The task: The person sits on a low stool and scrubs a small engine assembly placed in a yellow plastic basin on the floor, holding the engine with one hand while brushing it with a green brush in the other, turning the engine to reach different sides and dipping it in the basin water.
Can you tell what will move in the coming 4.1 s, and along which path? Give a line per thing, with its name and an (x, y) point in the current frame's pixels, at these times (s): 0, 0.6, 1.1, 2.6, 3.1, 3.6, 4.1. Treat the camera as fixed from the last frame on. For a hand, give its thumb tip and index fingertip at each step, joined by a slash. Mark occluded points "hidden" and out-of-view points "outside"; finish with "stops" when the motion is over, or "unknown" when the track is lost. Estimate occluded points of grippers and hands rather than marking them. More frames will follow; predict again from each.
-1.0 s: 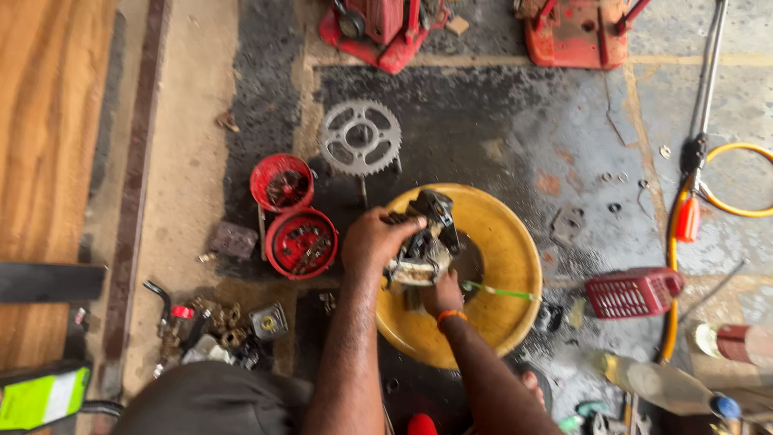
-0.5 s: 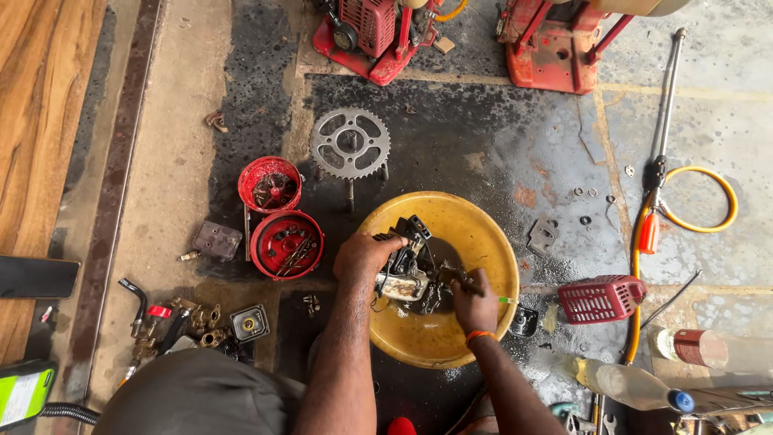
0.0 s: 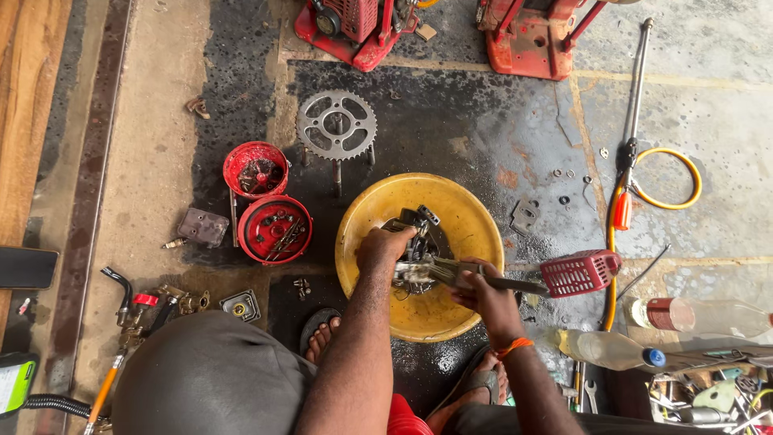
dark-handled cleaning brush: (483, 279) (469, 283) (462, 282) (461, 295) (461, 294) (482, 293) (496, 284)
left hand: (416, 230)/(388, 242) (416, 228)/(400, 243) (408, 229)/(397, 251) (427, 230)/(399, 227) (421, 228)/(396, 236) (416, 225)/(390, 238) (417, 225)/(390, 237)
right hand: (470, 276)/(464, 265) (445, 274)/(446, 261) (437, 275)/(435, 260) (444, 287)/(440, 266) (445, 284)/(445, 269) (445, 282)/(445, 272) (467, 276)/(461, 267)

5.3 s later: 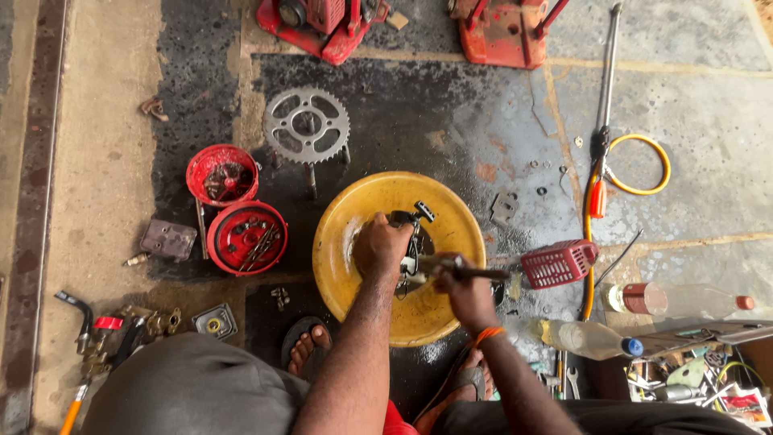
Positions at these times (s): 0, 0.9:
dark-handled cleaning brush: (461, 269) (436, 305)
left hand: (409, 228)/(384, 223) (418, 234)/(400, 221)
right hand: (440, 273)/(435, 263) (422, 298)/(413, 282)

